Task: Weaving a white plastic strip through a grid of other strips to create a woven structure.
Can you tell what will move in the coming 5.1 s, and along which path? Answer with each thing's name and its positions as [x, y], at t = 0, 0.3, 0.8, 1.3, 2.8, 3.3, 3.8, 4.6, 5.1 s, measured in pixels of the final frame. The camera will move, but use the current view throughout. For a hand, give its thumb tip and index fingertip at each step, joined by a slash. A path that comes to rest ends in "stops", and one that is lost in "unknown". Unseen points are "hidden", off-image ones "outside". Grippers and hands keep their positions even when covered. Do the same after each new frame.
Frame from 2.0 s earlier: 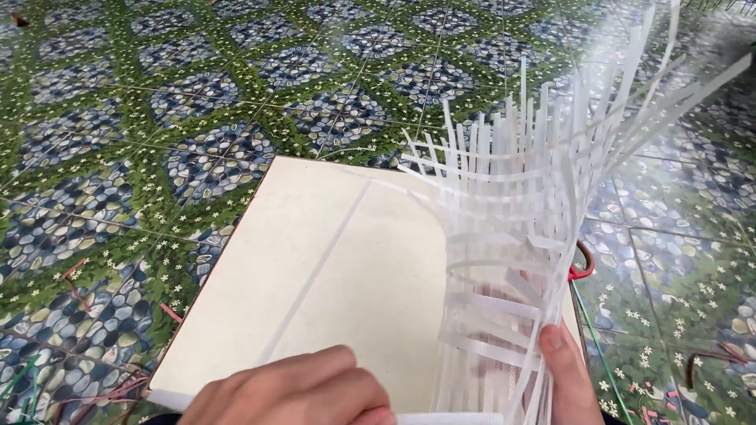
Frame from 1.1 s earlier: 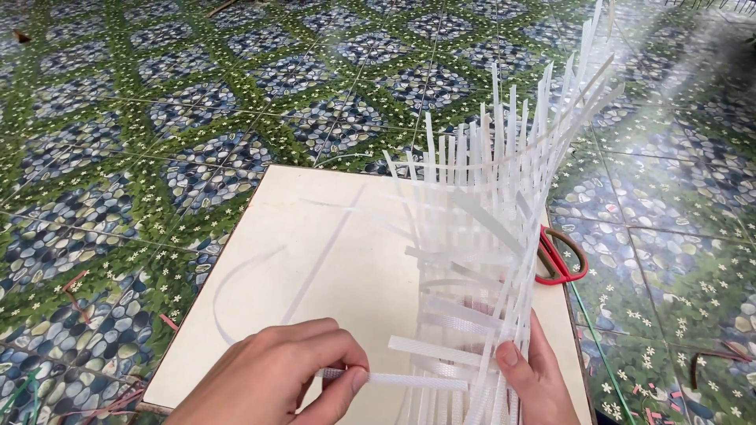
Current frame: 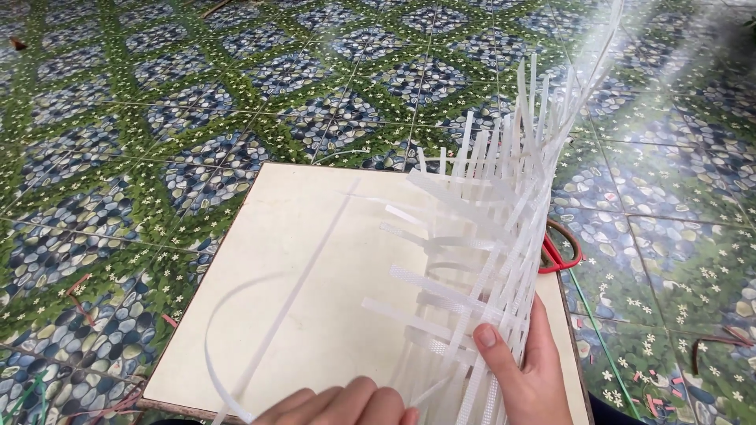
woven white plastic strip panel: [487, 266] [490, 264] [476, 254] [476, 258] [478, 272] [467, 267] [478, 269] [487, 271] [476, 267]
curved white plastic strip: [251, 357] [231, 356] [271, 305] [271, 323] [237, 373] [253, 343] [225, 328] [252, 341] [258, 331]
right hand: [484, 321]/[498, 276] [497, 335]/[501, 276] [499, 368]/[488, 276] [495, 383]/[492, 279] [462, 348]/[490, 274] [463, 369]/[477, 277] [462, 343]/[496, 271] [480, 338]/[506, 273] [472, 356]/[490, 275]

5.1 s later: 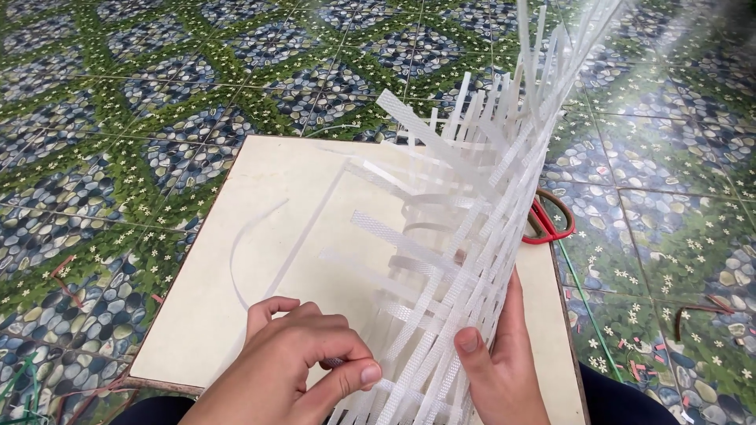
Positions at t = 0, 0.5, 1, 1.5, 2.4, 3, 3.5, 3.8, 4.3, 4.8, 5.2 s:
woven white plastic strip panel: [472, 236] [494, 239] [504, 229] [491, 232] [452, 199] [456, 186] [475, 193] [477, 186] [467, 188] stops
curved white plastic strip: [244, 306] [258, 290] [245, 244] [280, 330] [269, 325] [256, 331] [241, 337] [222, 343] [174, 327] [204, 329] [193, 326]
left hand: [378, 370]/[364, 388] [408, 376]/[384, 358] [397, 341]/[364, 312] [386, 369]/[383, 366] [392, 353]/[397, 357] [389, 351]/[379, 350] [393, 358]/[345, 309] [390, 356]/[310, 377] [395, 367]/[309, 366] [410, 362]/[336, 355] [397, 356]/[333, 362]
right hand: [468, 325]/[486, 245] [462, 311]/[516, 244] [445, 290]/[502, 228] [435, 294]/[486, 239] [419, 286]/[469, 199] [416, 272]/[486, 179] [442, 273]/[490, 194] [436, 275]/[492, 190] [419, 284]/[508, 186] [410, 292]/[497, 193] [418, 298]/[498, 192]

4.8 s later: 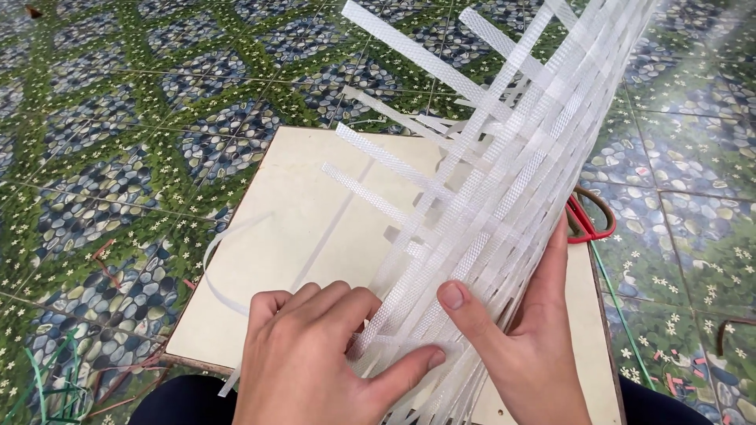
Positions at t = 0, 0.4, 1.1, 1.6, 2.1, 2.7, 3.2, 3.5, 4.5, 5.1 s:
woven white plastic strip panel: [508, 177] [511, 178] [550, 172] [555, 171] [541, 172] [536, 174] [533, 172] [530, 170] [523, 177] [512, 177]
curved white plastic strip: [240, 309] [230, 305] [221, 274] [218, 277] [235, 308] [256, 317] [254, 316] [257, 320] [265, 315] [255, 320]
left hand: [442, 354]/[366, 343] [429, 348]/[364, 350] [437, 346]/[372, 305] [425, 335]/[369, 310] [425, 359]/[375, 344] [417, 370]/[383, 383] [420, 371]/[388, 372] [417, 371]/[411, 374] [409, 378]/[390, 379] [432, 405]/[407, 379]
right hand: [448, 282]/[542, 183] [457, 287]/[544, 181] [500, 297]/[575, 182] [491, 305]/[575, 184] [486, 311]/[574, 193] [485, 317]/[568, 194] [484, 317]/[562, 192] [483, 319]/[561, 192] [482, 321]/[546, 214] [458, 382]/[526, 199]

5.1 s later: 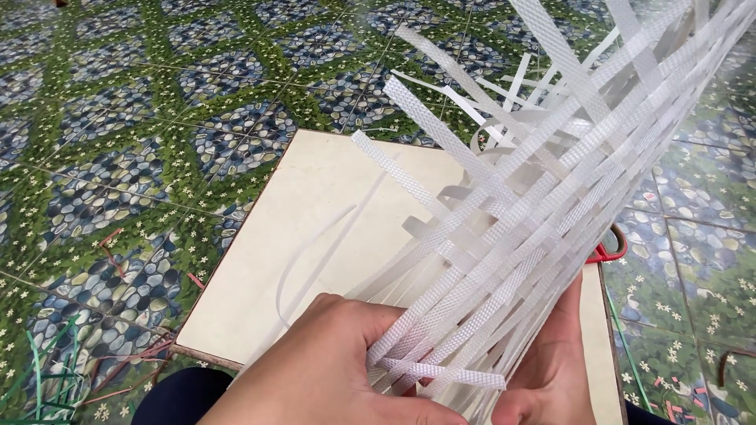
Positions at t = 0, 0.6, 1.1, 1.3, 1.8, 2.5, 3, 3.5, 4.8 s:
woven white plastic strip panel: [549, 201] [557, 207] [566, 212] [563, 210] [570, 215] [595, 212] [603, 213] [594, 214] [568, 209]
curved white plastic strip: [285, 323] [291, 328] [285, 327] [265, 328] [239, 309] [231, 332] [220, 349] [239, 341] [225, 324]
left hand: [458, 421]/[432, 393] [460, 378]/[417, 406] [442, 394]/[389, 403] [435, 388]/[374, 381] [458, 382]/[369, 364] [430, 354]/[371, 351] [425, 342]/[355, 369] [423, 363]/[401, 363] [380, 351]/[398, 365]
right hand: [497, 401]/[556, 223] [502, 393]/[557, 237] [517, 337]/[554, 242] [513, 336]/[561, 239] [517, 335]/[577, 241] [528, 334]/[590, 230] [527, 336]/[590, 239] [527, 337]/[592, 237] [532, 342]/[578, 251]

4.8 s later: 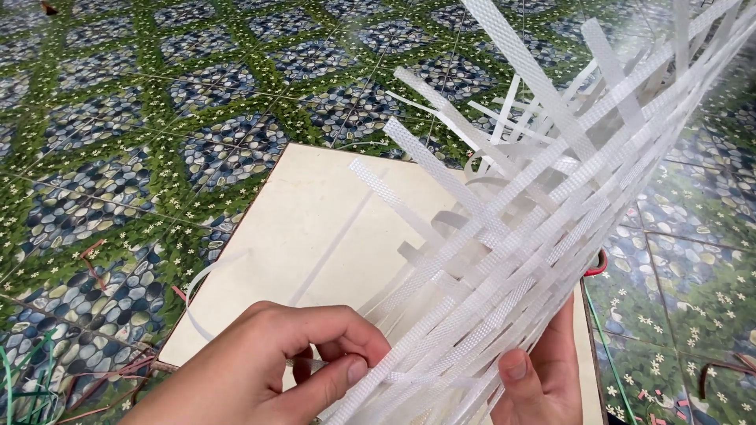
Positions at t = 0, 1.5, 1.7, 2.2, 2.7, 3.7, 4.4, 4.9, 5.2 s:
woven white plastic strip panel: [543, 224] [535, 223] [542, 220] [536, 218] [535, 220] [546, 219] [554, 226] [563, 226] [562, 227]
curved white plastic strip: [208, 336] [219, 323] [207, 324] [184, 346] [219, 357] [228, 363] [245, 362] [223, 380] [208, 397]
left hand: [363, 364]/[382, 377] [366, 349]/[376, 364] [349, 357]/[373, 358] [358, 357]/[357, 347] [421, 353]/[356, 356] [432, 368]/[356, 359] [420, 365]/[384, 349] [363, 361]/[401, 309] [363, 352]/[375, 314]
right hand: [509, 353]/[555, 264] [494, 377]/[554, 266] [494, 369]/[560, 261] [476, 356]/[543, 250] [466, 362]/[558, 254] [473, 360]/[560, 256] [476, 364]/[561, 255] [485, 360]/[565, 256] [484, 358]/[573, 258]

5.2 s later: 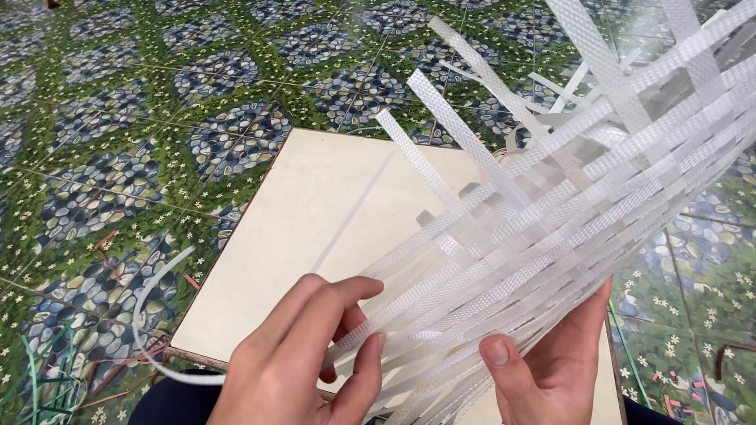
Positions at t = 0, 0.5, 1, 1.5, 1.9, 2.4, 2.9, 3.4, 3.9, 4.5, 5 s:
woven white plastic strip panel: [579, 201] [561, 195] [542, 202] [540, 200] [531, 190] [547, 195] [554, 189] [564, 189] [574, 185] [584, 183] [581, 184]
curved white plastic strip: [215, 379] [196, 363] [185, 348] [183, 336] [192, 343] [194, 382] [185, 352] [165, 337] [187, 297] [177, 306] [187, 316]
left hand: [371, 334]/[382, 295] [384, 357]/[379, 267] [385, 364]/[386, 285] [382, 361]/[380, 286] [376, 351]/[379, 265] [380, 352]/[373, 263] [364, 343]/[354, 254] [358, 334]/[333, 265] [377, 313]/[341, 291] [387, 302]/[330, 323] [382, 326]/[335, 330]
right hand: [496, 339]/[589, 235] [499, 342]/[582, 237] [502, 356]/[571, 236] [493, 343]/[580, 232] [488, 332]/[573, 231] [504, 336]/[572, 236] [500, 332]/[596, 240] [497, 332]/[608, 239] [499, 334]/[614, 240] [504, 334]/[613, 246] [500, 334]/[612, 250]

